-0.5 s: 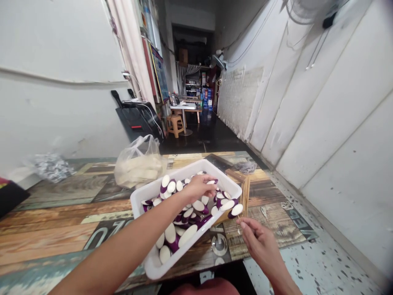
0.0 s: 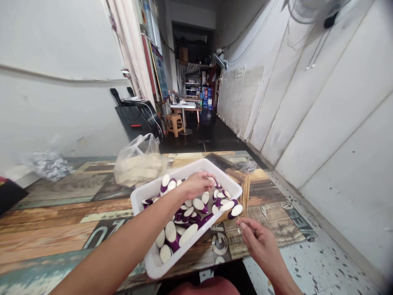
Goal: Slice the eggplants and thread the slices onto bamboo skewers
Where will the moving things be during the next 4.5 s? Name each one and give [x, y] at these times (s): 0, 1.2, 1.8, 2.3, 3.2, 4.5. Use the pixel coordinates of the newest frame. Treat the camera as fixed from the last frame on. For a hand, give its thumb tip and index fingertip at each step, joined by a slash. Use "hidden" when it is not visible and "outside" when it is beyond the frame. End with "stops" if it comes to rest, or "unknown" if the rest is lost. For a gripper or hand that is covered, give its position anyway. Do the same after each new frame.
bamboo skewer with eggplant slices: [233, 209] [232, 211] [232, 211] [233, 212] [233, 211] [241, 196]
eggplant slice: [227, 206] [226, 208] [226, 209] [228, 210] [227, 209] [236, 195]
eggplant slice: [212, 182] [217, 178] [216, 177] [218, 178] [219, 181] [237, 187]
right hand: [241, 225]/[236, 224] [241, 227]/[235, 226] [241, 228]/[235, 226] [241, 229]/[235, 228] [241, 228]/[235, 226] [250, 215]/[245, 212]

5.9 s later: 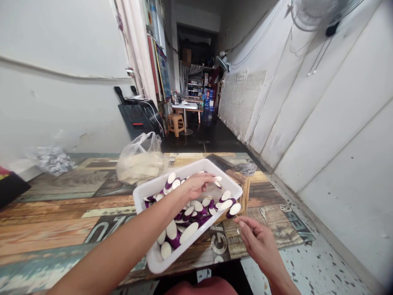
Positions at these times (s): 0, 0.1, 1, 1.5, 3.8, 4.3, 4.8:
bamboo skewer with eggplant slices: [230, 205] [231, 204] [230, 206] [229, 206] [242, 195] [230, 205] [227, 205]
eggplant slice: [225, 205] [226, 204] [225, 206] [225, 206] [239, 196] [227, 206] [224, 206]
eggplant slice: [225, 196] [226, 196] [226, 197] [225, 197] [241, 188] [227, 196] [224, 197]
eggplant slice: [218, 179] [218, 177] [214, 177] [215, 176] [236, 183] [222, 192] [220, 192]
left hand: [218, 179]/[216, 176] [218, 179]/[216, 177] [216, 177]/[216, 176] [215, 176]/[215, 176] [227, 201]/[231, 199] [217, 179]/[217, 176] [216, 177]/[215, 174]
right hand: [240, 223]/[234, 220] [240, 222]/[235, 220] [239, 224]/[234, 223] [239, 224]/[233, 222] [251, 214]/[245, 211] [241, 223]/[235, 222] [238, 223]/[233, 223]

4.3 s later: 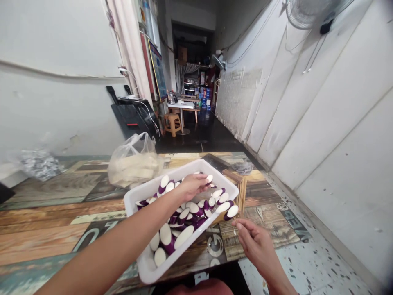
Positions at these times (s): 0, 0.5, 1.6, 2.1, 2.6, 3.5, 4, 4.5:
bamboo skewer with eggplant slices: [225, 206] [223, 206] [225, 205] [225, 205] [223, 202] [219, 194] [220, 198] [220, 198]
eggplant slice: [222, 207] [220, 207] [222, 207] [222, 206] [220, 204] [216, 195] [217, 200] [218, 200]
eggplant slice: [223, 197] [220, 198] [223, 198] [222, 197] [221, 195] [217, 187] [218, 191] [218, 191]
eggplant slice: [217, 193] [215, 193] [217, 193] [217, 192] [216, 189] [212, 182] [212, 186] [212, 186]
eggplant slice: [209, 179] [211, 177] [214, 175] [217, 178] [219, 181] [215, 174] [209, 168] [210, 170]
left hand: [212, 179]/[212, 177] [212, 177]/[211, 175] [213, 176]/[212, 176] [214, 178]/[214, 178] [219, 181]/[217, 182] [214, 175]/[214, 175] [207, 169]/[209, 170] [209, 170]/[211, 171]
right hand: [237, 224]/[231, 223] [234, 224]/[229, 225] [236, 223]/[231, 224] [235, 224]/[230, 226] [232, 222]/[227, 223] [231, 220]/[225, 216] [234, 227]/[228, 222] [234, 225]/[228, 223]

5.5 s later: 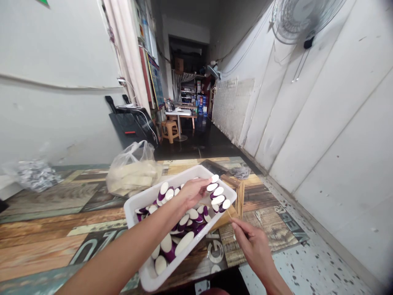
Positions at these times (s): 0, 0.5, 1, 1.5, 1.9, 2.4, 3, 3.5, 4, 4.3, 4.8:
bamboo skewer with eggplant slices: [219, 198] [221, 194] [226, 193] [220, 193] [220, 196] hidden hidden hidden hidden hidden hidden
eggplant slice: [217, 200] [218, 196] [227, 195] [220, 195] [220, 196] hidden hidden hidden hidden hidden hidden
eggplant slice: [217, 192] [219, 188] [225, 189] [217, 188] [217, 190] hidden hidden hidden hidden hidden hidden
eggplant slice: [212, 187] [214, 183] [221, 183] [213, 183] [213, 185] hidden hidden hidden hidden hidden hidden
bamboo skewer: hidden hidden hidden hidden hidden hidden hidden [243, 206] [231, 205] [220, 205] [220, 202]
eggplant slice: hidden hidden hidden hidden hidden hidden hidden [218, 194] [203, 169] [205, 169] [207, 169]
left hand: [213, 179]/[212, 180] [212, 177]/[214, 179] [207, 171]/[205, 182] [193, 166]/[193, 175] [208, 178]/[207, 176] [176, 149]/[177, 148] [218, 200]/[217, 203] [220, 196]/[219, 196] [203, 169]/[204, 166] [203, 171]/[204, 169] [206, 171]/[207, 170]
right hand: [234, 225]/[228, 221] [234, 219]/[229, 214] [236, 217]/[229, 219] [232, 216]/[225, 217] [231, 217]/[225, 219] [214, 187]/[212, 191] [243, 197]/[246, 203] [247, 205]/[247, 210] unknown

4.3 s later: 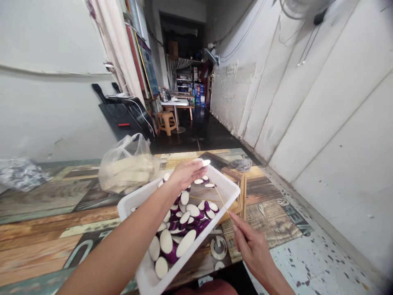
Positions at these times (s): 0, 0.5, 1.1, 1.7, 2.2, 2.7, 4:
bamboo skewer: [223, 202] [223, 199] [226, 200] [237, 192] [239, 199] [231, 208] [231, 209]
eggplant slice: [205, 163] [208, 164] [215, 169] [236, 187] [238, 194] [227, 201] [229, 204]
eggplant slice: hidden hidden hidden hidden [205, 177] [206, 173] [212, 171]
left hand: [203, 165]/[204, 164] [206, 166]/[207, 165] [212, 170]/[214, 169] [203, 172]/[205, 170] [204, 177]/[205, 177] [210, 168]/[210, 171] [209, 172]/[207, 169]
right hand: [235, 229]/[227, 213] [234, 225]/[227, 212] [237, 227]/[229, 214] [242, 209]/[237, 199] [248, 218]/[240, 208] [240, 226]/[231, 217] [239, 228]/[231, 217]

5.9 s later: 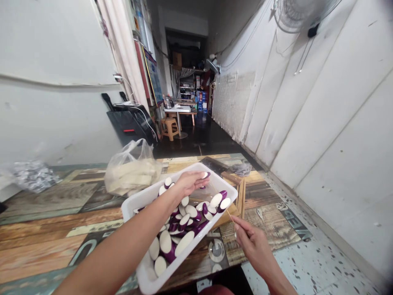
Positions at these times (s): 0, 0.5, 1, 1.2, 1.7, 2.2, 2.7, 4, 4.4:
bamboo skewer: [227, 209] [227, 210] [227, 209] [227, 209] [227, 208] [228, 209] [228, 210] [236, 202] [229, 205]
eggplant slice: [224, 204] [225, 204] [224, 204] [225, 204] [225, 204] [226, 204] [226, 205] [235, 197] [228, 201]
eggplant slice: [218, 199] [219, 199] [218, 199] [219, 199] [218, 199] [219, 199] [219, 199] [229, 190] [221, 196]
eggplant slice: [205, 175] [205, 178] [205, 177] [206, 175] [207, 173] [208, 173] [211, 174] [229, 181] [220, 185]
left hand: [206, 174]/[206, 173] [207, 176]/[208, 170] [207, 174]/[207, 172] [207, 173]/[207, 171] [207, 173]/[207, 172] [207, 173]/[207, 173] [210, 175]/[209, 175] [205, 189]/[204, 189] [207, 172]/[210, 174]
right hand: [235, 226]/[228, 217] [236, 226]/[229, 218] [236, 227]/[228, 218] [236, 227]/[228, 218] [236, 227]/[229, 216] [236, 226]/[229, 216] [236, 227]/[229, 216] [244, 220]/[238, 208] [238, 222]/[231, 211]

